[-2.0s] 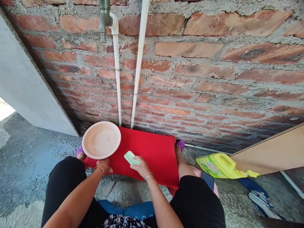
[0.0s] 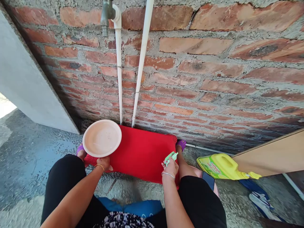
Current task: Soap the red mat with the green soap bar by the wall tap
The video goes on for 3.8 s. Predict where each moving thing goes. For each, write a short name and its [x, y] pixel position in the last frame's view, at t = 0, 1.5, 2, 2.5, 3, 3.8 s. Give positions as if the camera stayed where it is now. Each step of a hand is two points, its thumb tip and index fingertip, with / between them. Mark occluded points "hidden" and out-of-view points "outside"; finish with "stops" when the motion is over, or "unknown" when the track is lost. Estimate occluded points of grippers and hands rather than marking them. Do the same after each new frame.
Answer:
light green scrub brush: [171, 158] [136, 158] [131, 162] [139, 156] [159, 155] [134, 157]
right hand: [168, 155]/[167, 157] [138, 160]/[140, 158] [137, 159]/[139, 158] [141, 159]/[143, 158] [157, 154]/[158, 156] [134, 163]/[136, 161]

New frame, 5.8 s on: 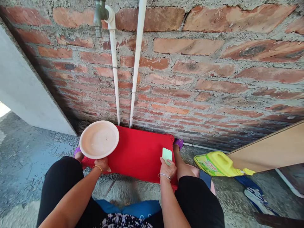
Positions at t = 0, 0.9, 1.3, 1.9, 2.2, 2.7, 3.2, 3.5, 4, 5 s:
light green scrub brush: [167, 156] [158, 161] [153, 158] [150, 158] [148, 158] [146, 163] [136, 167] [166, 171] [158, 166] [121, 152]
right hand: [160, 157]/[164, 159] [154, 165]/[158, 165] [150, 164]/[153, 162] [150, 166]/[151, 161] [145, 164]/[148, 162] [145, 172]/[147, 171] [136, 175]/[138, 173] [158, 174]/[162, 175] [153, 170]/[157, 170] [120, 158]/[123, 155]

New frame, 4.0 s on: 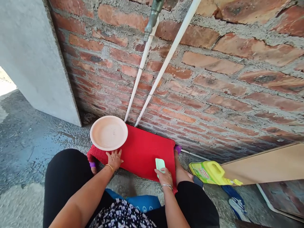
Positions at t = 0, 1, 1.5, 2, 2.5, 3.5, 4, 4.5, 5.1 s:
light green scrub brush: [161, 166] [127, 148] [152, 150] [163, 152] [131, 131] [142, 135] [152, 141] [165, 149] [156, 147]
left hand: [122, 161]/[122, 150] [125, 165]/[120, 149] [126, 167]/[124, 149] stops
right hand: [156, 169]/[159, 169] [126, 154]/[128, 151] [148, 153]/[151, 153] [158, 153]/[162, 154] [130, 137]/[131, 134] [144, 139]/[147, 138] [150, 146]/[152, 144] [160, 152]/[163, 152] [153, 151]/[156, 150]

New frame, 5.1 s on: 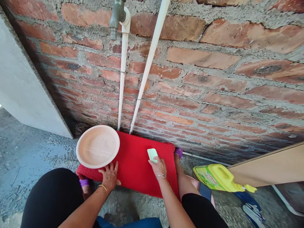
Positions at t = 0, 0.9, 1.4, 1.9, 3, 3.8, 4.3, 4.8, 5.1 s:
light green scrub brush: [153, 155] hidden hidden [127, 161] [177, 195] [161, 179] [146, 175] [133, 171] [171, 179]

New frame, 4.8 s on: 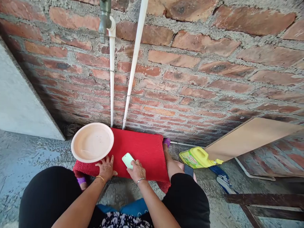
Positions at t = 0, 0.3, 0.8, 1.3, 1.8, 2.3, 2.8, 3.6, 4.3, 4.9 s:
light green scrub brush: [128, 161] [160, 163] [143, 161] [126, 157] [159, 158] [118, 154] [161, 157] [150, 149] [119, 147] [165, 152]
right hand: [134, 165]/[137, 162] [157, 166]/[160, 168] [143, 168]/[145, 166] [126, 165]/[129, 161] [155, 160]/[158, 162] [120, 161]/[121, 157] [157, 157]/[160, 160] [148, 154]/[151, 154] [122, 151]/[123, 149] [161, 152]/[163, 155]

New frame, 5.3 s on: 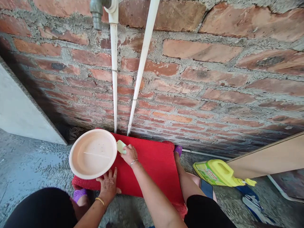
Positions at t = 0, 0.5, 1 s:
light green scrub brush: [122, 148] [155, 143] [168, 148]
right hand: [121, 154]/[122, 150] [153, 148]/[156, 147] [164, 149]/[166, 152]

